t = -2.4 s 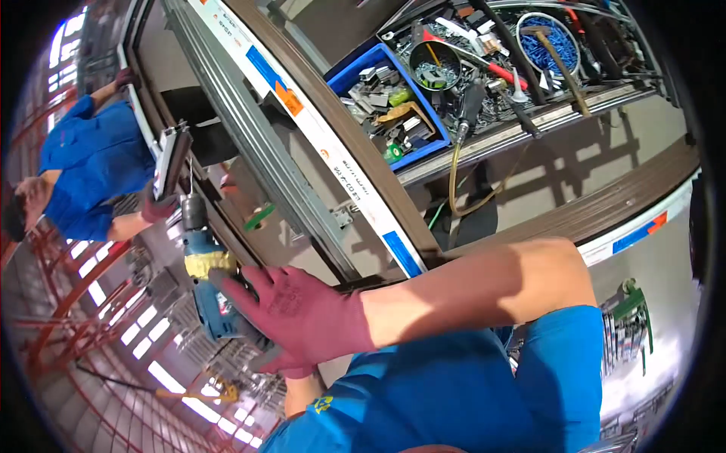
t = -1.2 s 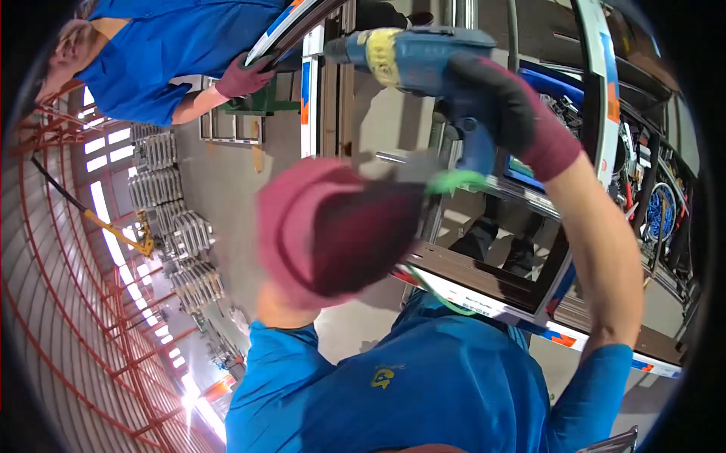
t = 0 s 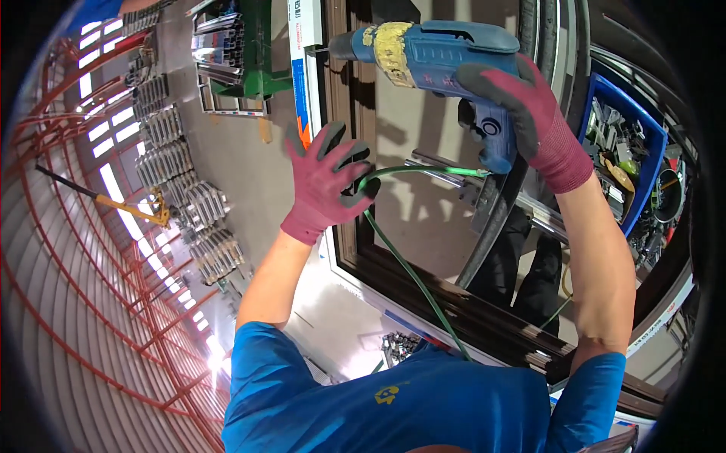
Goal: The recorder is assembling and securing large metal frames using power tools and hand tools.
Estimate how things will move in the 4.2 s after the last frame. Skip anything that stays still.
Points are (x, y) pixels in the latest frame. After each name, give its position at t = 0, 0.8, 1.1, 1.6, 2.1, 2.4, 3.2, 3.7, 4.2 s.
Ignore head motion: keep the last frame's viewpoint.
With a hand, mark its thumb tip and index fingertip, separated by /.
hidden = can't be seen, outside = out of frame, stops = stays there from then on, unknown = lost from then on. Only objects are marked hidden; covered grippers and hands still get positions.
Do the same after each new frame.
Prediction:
blue electric drill with yellow tape and green cord: (437, 62) (423, 63) (425, 61) (455, 64) (450, 80) (441, 79) (441, 75) (432, 72) (429, 66)
right hand: (476, 90)/(470, 58) (455, 70)/(450, 56) (455, 72)/(449, 55) (486, 81)/(481, 49) (491, 108)/(480, 78) (482, 109)/(468, 78) (469, 100)/(466, 73) (460, 80)/(452, 73) (462, 75)/(446, 72)

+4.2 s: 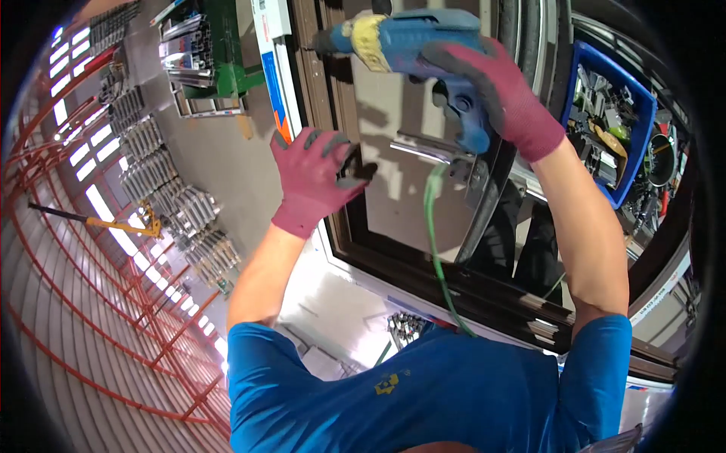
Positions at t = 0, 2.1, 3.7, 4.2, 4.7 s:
blue electric drill with yellow tape and green cord: (406, 45) (595, 238) (603, 122) stops
left hand: (362, 181)/(346, 157) (542, 202)/(543, 192) (543, 135)/(550, 135) (588, 356)/(579, 328) (637, 352)/(641, 330)
right hand: (444, 53)/(426, 51) (599, 299)/(600, 279) (681, 256)/(685, 253) (677, 226)/(678, 223) (674, 223)/(675, 220)

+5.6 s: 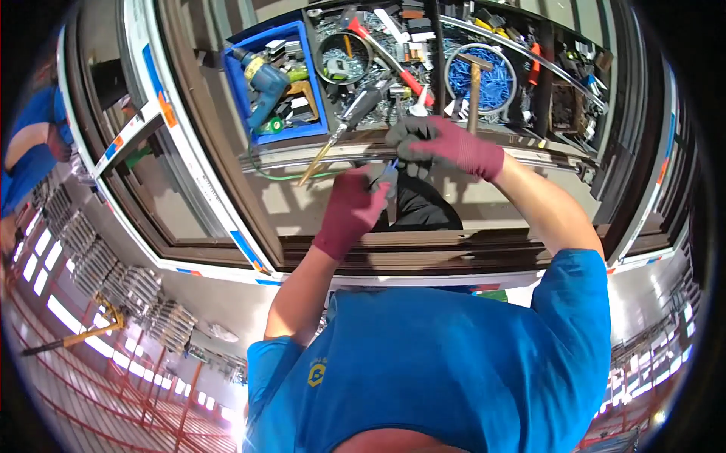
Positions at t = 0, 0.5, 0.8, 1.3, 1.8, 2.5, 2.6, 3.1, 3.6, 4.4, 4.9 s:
black and silver pneumatic screwdriver with hose: (362, 106) (392, 92) (386, 79) (328, 160) (320, 131) (309, 14) (306, 27) (294, 38) (270, 40) (213, 51) (286, 88)
long blue screw: (392, 165) (300, 218) (194, 218) (152, 200) (177, 151) (190, 66) (192, 75) (186, 82) (174, 87) hidden hidden
long blue screw: hidden hidden hidden hidden (180, 157) hidden hidden hidden hidden hidden (178, 138)
left hand: (388, 187)/(389, 180) (304, 233)/(307, 218) (211, 222)/(223, 200) (156, 205)/(160, 169) (183, 154)/(199, 137) (166, 129)/(183, 111) (163, 106)/(190, 91) (161, 103)/(185, 92) (164, 100)/(197, 87) (169, 100)/(203, 85) (157, 146)/(165, 119)
right hand: (403, 147)/(394, 135) (359, 105)/(360, 101) (377, 75)/(376, 88) (373, 245)/(340, 147) (356, 195)/(326, 115) (362, 29)/outside (362, 37)/outside (344, 47)/(306, 2) (316, 49)/(271, 6) (255, 75)/(200, 18) (331, 133)/(285, 56)

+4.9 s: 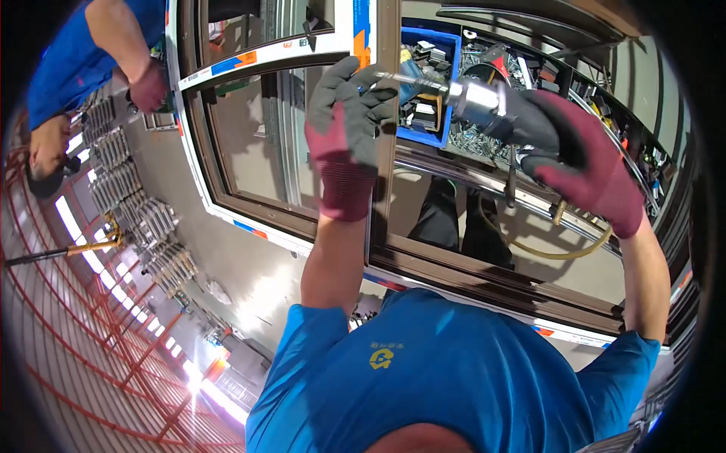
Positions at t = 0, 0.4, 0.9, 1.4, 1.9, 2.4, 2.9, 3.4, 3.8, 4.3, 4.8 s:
black and silver pneumatic screwdriver with hose: (503, 112) (502, 125) (501, 113) (514, 70) (504, 65) (501, 62) (502, 63) (491, 59) (468, 56) (467, 61) (559, 95)
long blue screw: (361, 89) (379, 87) (390, 76) (398, 45) (407, 48) (405, 46) (405, 46) (401, 46) hidden hidden hidden
left hand: (337, 83)/(347, 62) (367, 85)/(370, 62) (383, 74)/(384, 52) (373, 101)/(358, 83) (330, 68)/(346, 70) (337, 73)/(349, 77) (328, 71)/(345, 73) (341, 71)/(356, 75) (338, 74)/(355, 72) (336, 90)/(347, 81) (345, 30)/(312, 8)
right hand: (539, 174)/(531, 94) (534, 182)/(531, 108) (532, 164)/(528, 103) (559, 112)/(539, 53) (541, 104)/(527, 57) (539, 102)/(527, 57) (540, 104)/(526, 56) (528, 96)/(517, 54) (506, 94)/(498, 45) (503, 101)/(495, 47) (563, 121)/(571, 97)

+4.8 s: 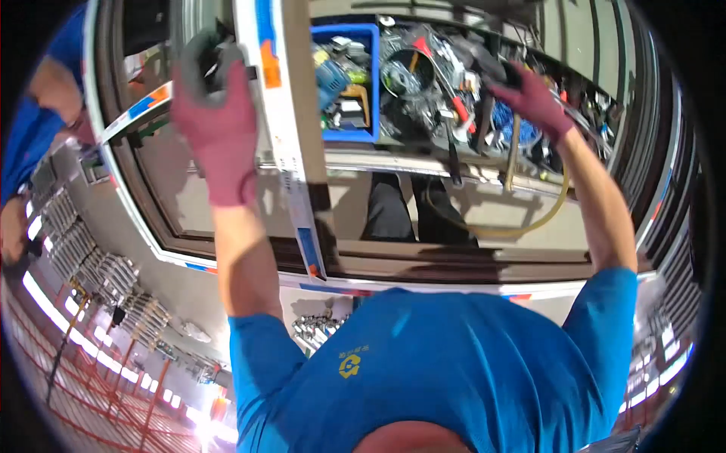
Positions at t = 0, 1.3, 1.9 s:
black and silver pneumatic screwdriver with hose: (485, 63) (483, 142) (490, 134)
left hand: (245, 50)/(210, 34) outside/(211, 2) (412, 200)/(395, 177)
right hand: (494, 89)/(499, 63) (456, 191)/(468, 164) (435, 89)/(443, 78)

